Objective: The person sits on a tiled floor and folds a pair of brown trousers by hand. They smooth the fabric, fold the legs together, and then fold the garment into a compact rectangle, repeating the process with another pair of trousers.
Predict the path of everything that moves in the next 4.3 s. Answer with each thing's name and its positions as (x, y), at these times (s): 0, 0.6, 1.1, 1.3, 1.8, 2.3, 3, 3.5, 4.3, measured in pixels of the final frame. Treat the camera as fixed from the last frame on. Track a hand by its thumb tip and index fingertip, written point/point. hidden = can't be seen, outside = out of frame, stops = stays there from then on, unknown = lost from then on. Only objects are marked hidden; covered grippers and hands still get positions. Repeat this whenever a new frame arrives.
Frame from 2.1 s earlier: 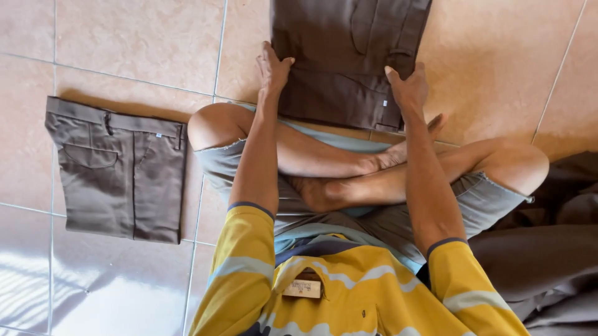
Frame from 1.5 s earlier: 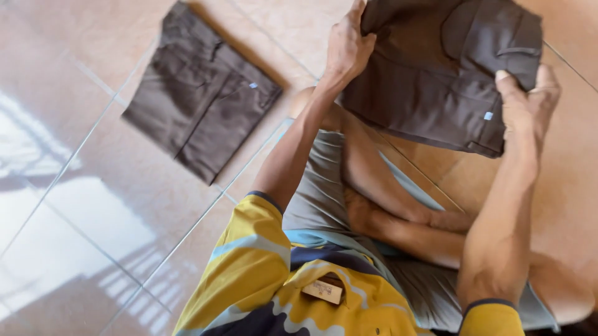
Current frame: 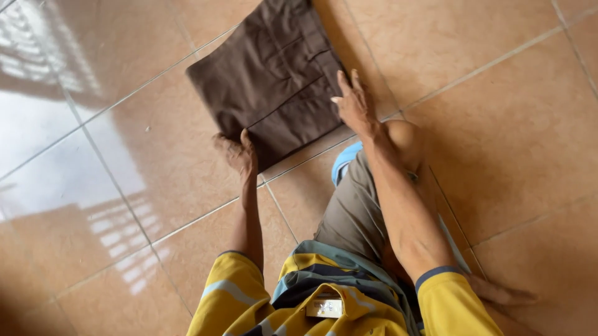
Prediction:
folded brown trousers: (271, 82) (306, 95) stops
left hand: (244, 128)/(220, 132) (427, 101)/(389, 60) outside outside outside outside outside outside outside
right hand: (337, 99)/(339, 70) (528, 146)/(583, 138) outside outside outside outside outside outside outside

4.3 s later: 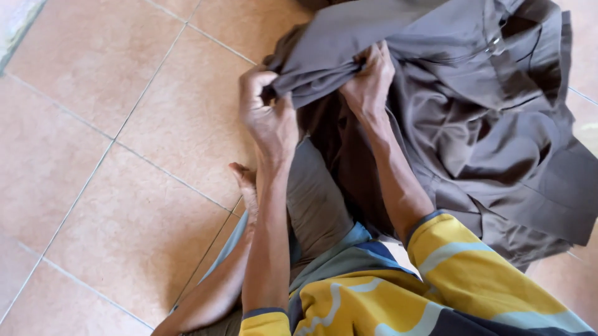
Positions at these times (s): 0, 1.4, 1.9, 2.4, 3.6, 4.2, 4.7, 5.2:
brown trousers: (411, 56) (201, 182) (114, 219) (180, 219) (146, 253) (149, 260) (156, 258) (146, 271)
left hand: (282, 84)/(279, 80) (209, 222)/(186, 253) (99, 245)/(68, 254) (143, 256)/(102, 284) (163, 256)/(155, 257) (194, 226)/(174, 219) (200, 228)/(193, 221) (197, 256)/(195, 247)
right hand: (352, 64)/(363, 66) (242, 188)/(216, 158) (95, 248)/(78, 244) (241, 219)/(215, 191) (220, 263)/(217, 229) (188, 209)/(179, 191) (207, 220)/(204, 214) (181, 195)/(188, 192)

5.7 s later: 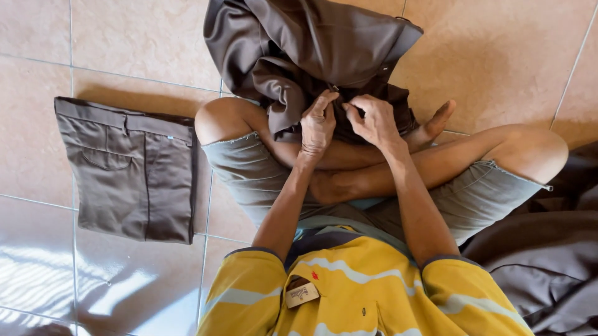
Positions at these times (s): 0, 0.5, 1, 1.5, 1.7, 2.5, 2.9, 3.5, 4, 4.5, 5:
brown trousers: (304, 58) (309, 61) (313, 57) (309, 58) (309, 57) (316, 65) (320, 64) (350, 39) (349, 64) (316, 27) (317, 40)
left hand: (326, 103)/(336, 95) (328, 105)/(334, 96) (329, 134)/(338, 122) (374, 120)/(391, 78) (366, 120)/(378, 81) (284, 27)/(288, 26) (243, 17)/(248, 18) (409, 35)/(428, 18) (406, 86)/(415, 48) outside outside/(145, 5)
right hand: (347, 107)/(348, 108) (397, 49)/(407, 49) (397, 68)/(408, 45) (377, 119)/(373, 118) (376, 116)/(371, 115) (425, 84)/(431, 67) (380, 105)/(405, 79) (415, 81)/(425, 77) (412, 62)/(405, 48) (341, 119)/(337, 93) (470, 75)/(502, 33)

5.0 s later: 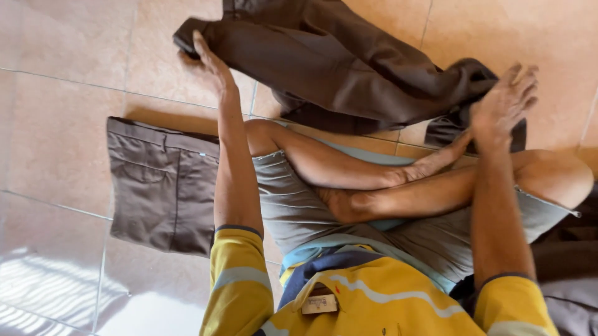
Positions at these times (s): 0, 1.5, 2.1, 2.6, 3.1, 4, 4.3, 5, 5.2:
brown trousers: (341, 70) (367, 80) (368, 82) (364, 80) (364, 69) (343, 50) (344, 46) (365, 7) (340, 48)
left hand: (195, 35)/(193, 41) (197, 82)/(196, 89) (198, 83)/(197, 96) (197, 85)/(197, 95) (386, 98)/(371, 63) (271, 7)/outside outside (230, 15)/(234, 17) (249, 90)/(251, 86)
right hand: (490, 103)/(520, 65) (440, 114)/(446, 113) (421, 107)/(416, 98) (435, 95)/(429, 91) (437, 88)/(430, 88) (453, 84)/(453, 84) (479, 84)/(477, 87) (519, 92)/(525, 59) (458, 115)/(455, 101)

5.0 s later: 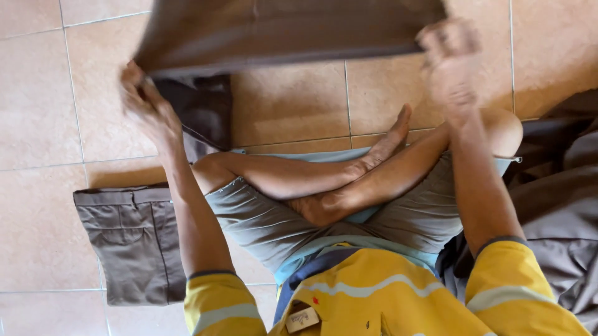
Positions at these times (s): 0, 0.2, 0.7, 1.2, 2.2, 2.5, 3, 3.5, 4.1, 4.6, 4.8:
brown trousers: (262, 37) (267, 71) (268, 76) (266, 76) (272, 88) (268, 86) (258, 86) (273, 81) (255, 83) (270, 81) (282, 81)
left hand: (141, 79)/(146, 80) (197, 133)/(198, 128) (270, 128)/(264, 111) (272, 127)/(268, 109) (279, 124)/(274, 108) (279, 125)/(276, 110) (281, 126)/(277, 111) (285, 129)/(281, 114) (283, 128)/(280, 115) (289, 125)/(282, 113) (293, 125)/(286, 115)
right hand: (429, 67)/(422, 38) (393, 98)/(387, 87) (389, 78)/(398, 85) (391, 86)/(404, 82) (412, 76)/(417, 74) (402, 61)/(401, 55) (380, 78)/(391, 80) (385, 76)/(406, 61) (343, 78)/(342, 74) (410, 62)/(416, 62) (437, 51)/(460, 43)

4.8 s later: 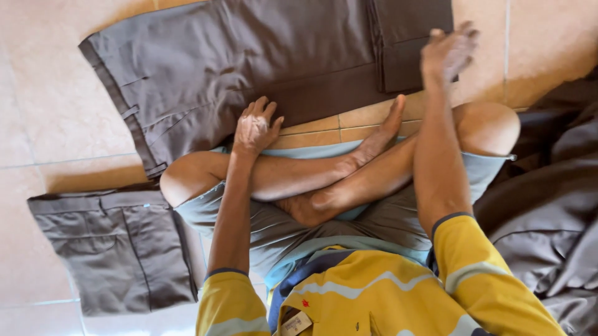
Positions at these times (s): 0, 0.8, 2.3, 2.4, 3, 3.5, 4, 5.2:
brown trousers: (266, 67) (243, 68) (257, 62) (249, 61) (271, 67) (269, 61) (298, 56) (286, 57)
left hand: (281, 117)/(273, 107) (275, 123)/(266, 104) (285, 86)/(278, 84) (265, 91)/(258, 91) (275, 94)/(269, 94) (275, 99)/(263, 89) (315, 99)/(321, 93) (232, 89)/(220, 99)
right hand: (435, 35)/(460, 27) (329, 63)/(316, 54) (410, 36)/(413, 49) (399, 37)/(408, 49) (408, 43)/(412, 45) (397, 41)/(405, 41) outside (356, 60)/(363, 68)

